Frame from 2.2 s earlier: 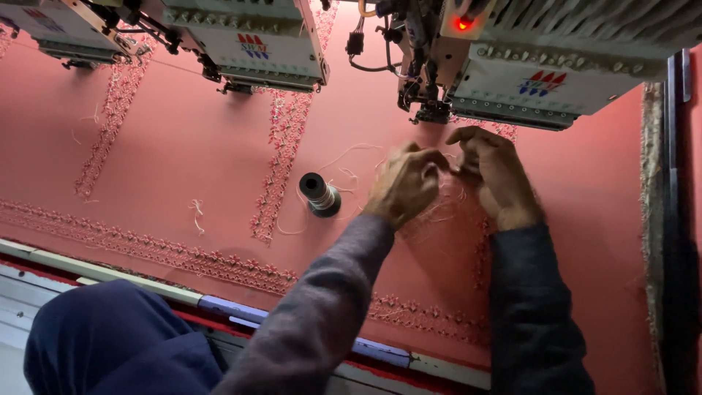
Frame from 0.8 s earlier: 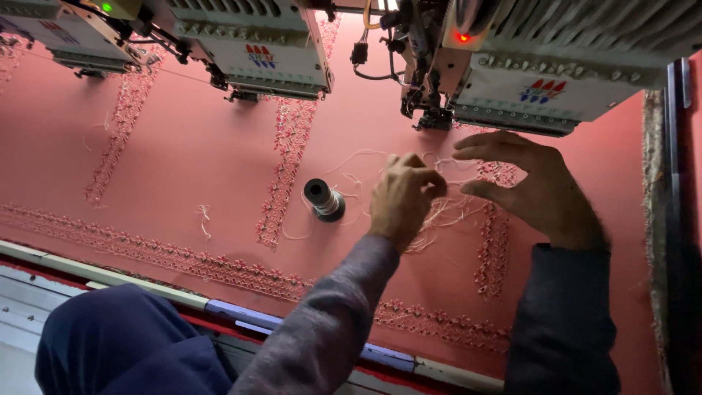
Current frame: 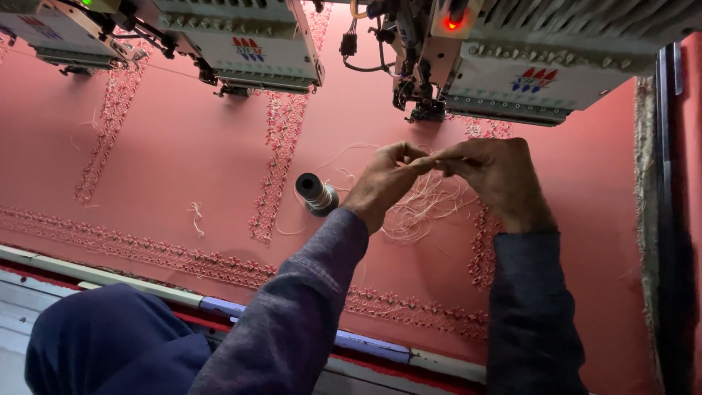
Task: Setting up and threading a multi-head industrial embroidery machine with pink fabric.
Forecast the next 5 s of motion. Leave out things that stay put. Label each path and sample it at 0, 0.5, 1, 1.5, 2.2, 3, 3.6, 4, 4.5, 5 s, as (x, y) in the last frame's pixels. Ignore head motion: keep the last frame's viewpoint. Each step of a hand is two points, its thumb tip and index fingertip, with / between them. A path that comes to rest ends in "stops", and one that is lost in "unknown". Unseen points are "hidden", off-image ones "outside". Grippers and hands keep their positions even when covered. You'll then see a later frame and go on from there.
left hand: (436, 165)/(432, 163) (411, 145)/(420, 165) (419, 152)/(424, 146) (459, 160)/(457, 152) (432, 168)/(429, 159) (403, 142)/(410, 160) (417, 178)/(415, 165) (430, 138)/(430, 132) (427, 134)/(427, 153) (417, 134)/(423, 141)
right hand: (436, 163)/(433, 154) (436, 164)/(434, 154) (439, 163)/(441, 149) (433, 203)/(426, 192) (424, 185)/(417, 158) (435, 160)/(436, 150) (438, 158)/(442, 151) (437, 157)/(441, 152) (439, 163)/(440, 154) (441, 161)/(443, 155)

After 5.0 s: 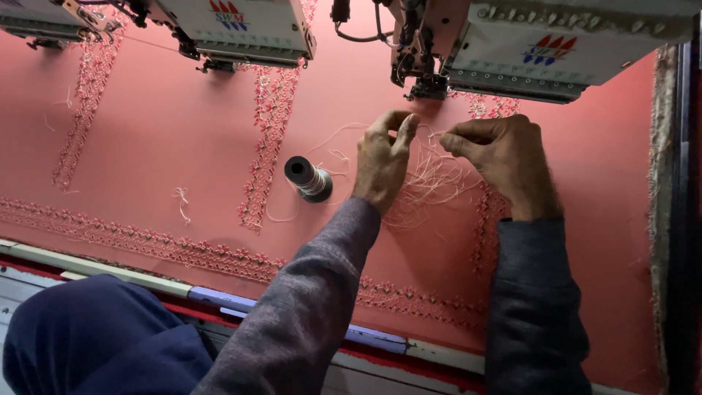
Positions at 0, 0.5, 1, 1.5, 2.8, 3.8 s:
loose white thread: (430, 178) (421, 188) (415, 194) (421, 184) (422, 181) (426, 177)
left hand: (415, 112)/(420, 120) (432, 139)/(429, 134) (429, 159)/(428, 150) (407, 138)/(412, 150) (392, 120)/(402, 151) (437, 129)/(440, 124)
right hand: (440, 142)/(442, 135) (439, 168)/(433, 147) (413, 177)/(403, 140) (426, 147)/(424, 134) (433, 143)/(432, 132) (435, 172)/(435, 162)

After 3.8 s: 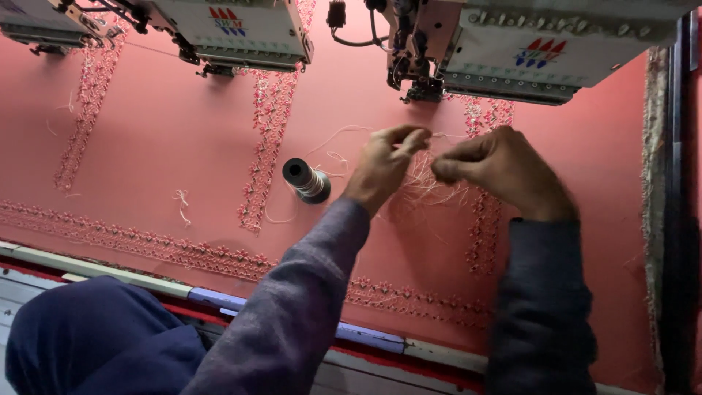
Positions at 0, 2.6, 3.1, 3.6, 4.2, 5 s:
loose white thread: (426, 180) (415, 187) (412, 186) (409, 184) (415, 178) (420, 179)
left hand: (436, 133)/(439, 128) (335, 25)/(366, 11) unknown
right hand: (434, 175)/(434, 166) (576, 164)/(580, 159) unknown

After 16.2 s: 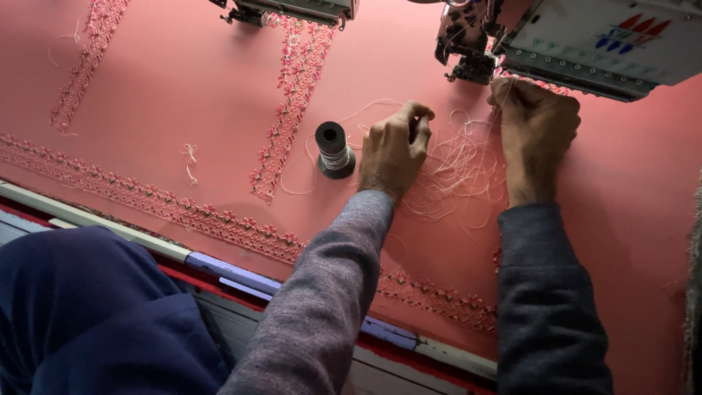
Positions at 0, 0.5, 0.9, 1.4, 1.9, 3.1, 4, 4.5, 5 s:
loose white thread: (461, 165) (460, 167) (459, 163) (459, 157) (462, 154) (470, 129) (492, 160) (475, 170) (454, 180)
left hand: (423, 123)/(431, 115) (423, 123)/(431, 115) (428, 120)/(429, 113) (441, 118)/(442, 110) (436, 146)/(444, 118) (486, 117)/(476, 106) (484, 157)/(494, 155) (461, 148)/(478, 164) (500, 122)/(498, 118)
right hand: (501, 83)/(489, 98) (502, 84)/(491, 98) (502, 78)/(497, 79) (498, 87)/(499, 85) (487, 110)/(490, 105) (471, 123)/(467, 122) (512, 89)/(484, 88) (498, 127)/(483, 114) (492, 135)/(467, 128)

